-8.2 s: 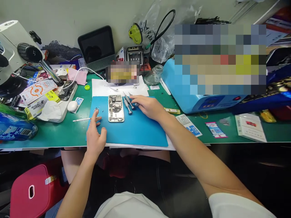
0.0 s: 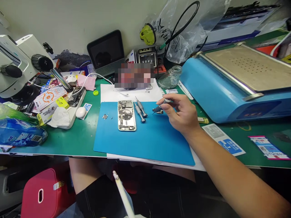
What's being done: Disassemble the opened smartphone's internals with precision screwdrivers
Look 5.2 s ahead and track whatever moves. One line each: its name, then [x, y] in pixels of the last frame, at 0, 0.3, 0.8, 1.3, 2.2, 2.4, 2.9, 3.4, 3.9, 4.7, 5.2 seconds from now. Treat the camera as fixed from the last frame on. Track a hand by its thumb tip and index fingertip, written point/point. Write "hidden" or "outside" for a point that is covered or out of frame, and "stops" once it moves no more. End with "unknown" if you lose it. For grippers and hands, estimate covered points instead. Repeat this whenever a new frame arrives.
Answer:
dark precision screwdriver: [166, 101] [165, 100] [161, 101] [162, 102] [155, 109] [155, 109] [158, 109] [162, 108] [158, 107] [145, 110] [146, 109]
right hand: [160, 105]/[160, 97] [157, 106]/[161, 93] [154, 108]/[156, 92] [154, 109]/[162, 91] [151, 111]/[150, 108] [151, 111]/[149, 108] [152, 111]/[152, 109] [153, 110]/[155, 106] [153, 107]/[147, 106] [144, 117]/[139, 114] [143, 117]/[139, 116]

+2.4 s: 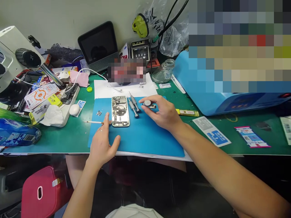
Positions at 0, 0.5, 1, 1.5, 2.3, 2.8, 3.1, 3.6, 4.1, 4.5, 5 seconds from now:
dark precision screwdriver: [147, 104] [149, 104] [153, 103] [150, 103] [138, 106] [138, 105] [144, 104] [155, 99] [154, 101] [151, 102] [149, 101]
right hand: [142, 106]/[141, 104] [144, 106]/[143, 104] [145, 105]/[146, 101] [145, 103]/[139, 101] [137, 113]/[132, 110] [135, 113]/[132, 112] [143, 106]/[140, 102] [168, 91]/[167, 89] [164, 93]/[157, 92] [148, 102]/[150, 93] [145, 105]/[151, 94]

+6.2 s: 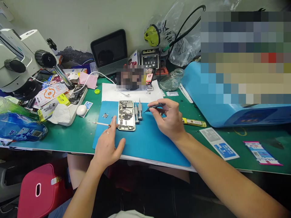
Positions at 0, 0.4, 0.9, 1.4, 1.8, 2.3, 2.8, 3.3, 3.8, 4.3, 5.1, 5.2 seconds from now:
dark precision screwdriver: [154, 107] [151, 108] [134, 110] [136, 114] [134, 116] [129, 117] [132, 114] [133, 114] [133, 113] [131, 117] stops
white cigarette: [102, 124] [101, 124] [102, 124] [102, 124] [104, 124] [102, 124] [47, 180] [58, 172] [72, 161] [89, 148] [107, 115] [108, 115]
left hand: [123, 138]/[115, 117] [122, 138]/[114, 117] [123, 138]/[114, 116] [124, 139]/[114, 116] [123, 139]/[117, 117] [120, 139]/[115, 121] [61, 177]/[59, 175] [63, 180]/[66, 180] [60, 191]/[63, 191] [109, 163]/[103, 144] [124, 129]/[120, 113] [123, 129]/[120, 114]
right hand: [150, 110]/[156, 102] [148, 112]/[151, 100] [133, 115]/[135, 103] [133, 119]/[135, 107] [132, 121]/[134, 110] [129, 122]/[128, 111] [129, 119]/[130, 107] [130, 119]/[130, 107] [130, 119]/[132, 106] [130, 121]/[130, 111] stops

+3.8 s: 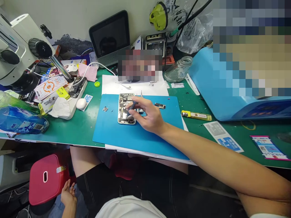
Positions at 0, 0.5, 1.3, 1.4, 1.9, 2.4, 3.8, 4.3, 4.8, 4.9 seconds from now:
dark precision screwdriver: [132, 107] [130, 110] [129, 111] [129, 111] [128, 112] [128, 113] [128, 111] [130, 111] [129, 110] [127, 110]
white cigarette: [73, 153] [88, 141] [106, 108] [107, 108] [108, 108] [108, 108] [105, 118] [106, 119] [110, 119] [110, 117]
left hand: [64, 179]/[67, 179] [108, 155]/[102, 137] [123, 122]/[119, 106] [123, 122]/[120, 107] [123, 123]/[121, 108] [123, 122]/[121, 108] [117, 132]/[119, 118] [120, 135]/[121, 116] [122, 134]/[124, 119] [122, 134]/[124, 119]
right hand: [129, 112]/[131, 99] [129, 115]/[128, 104] [129, 116]/[127, 105] [129, 116]/[128, 106] [126, 117]/[125, 109] [127, 117]/[125, 108] [130, 115]/[127, 106] [130, 115]/[125, 108] [129, 116]/[124, 110] [128, 116]/[124, 110]

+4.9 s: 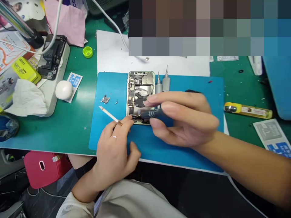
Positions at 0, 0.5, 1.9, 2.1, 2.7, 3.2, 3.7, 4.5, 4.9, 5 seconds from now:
dark precision screwdriver: [151, 113] [159, 117] [156, 121] [154, 119] [153, 121] [154, 118] [159, 106] [155, 108] [157, 104] [157, 104]
right hand: [149, 120]/[148, 116] [150, 119]/[166, 109] [148, 120]/[162, 120] [150, 118]/[159, 114] [146, 121]/[158, 115] [144, 121]/[156, 113] [150, 112]/[168, 86] [144, 117]/[161, 91] [144, 114]/[162, 88] [144, 113]/[163, 86]

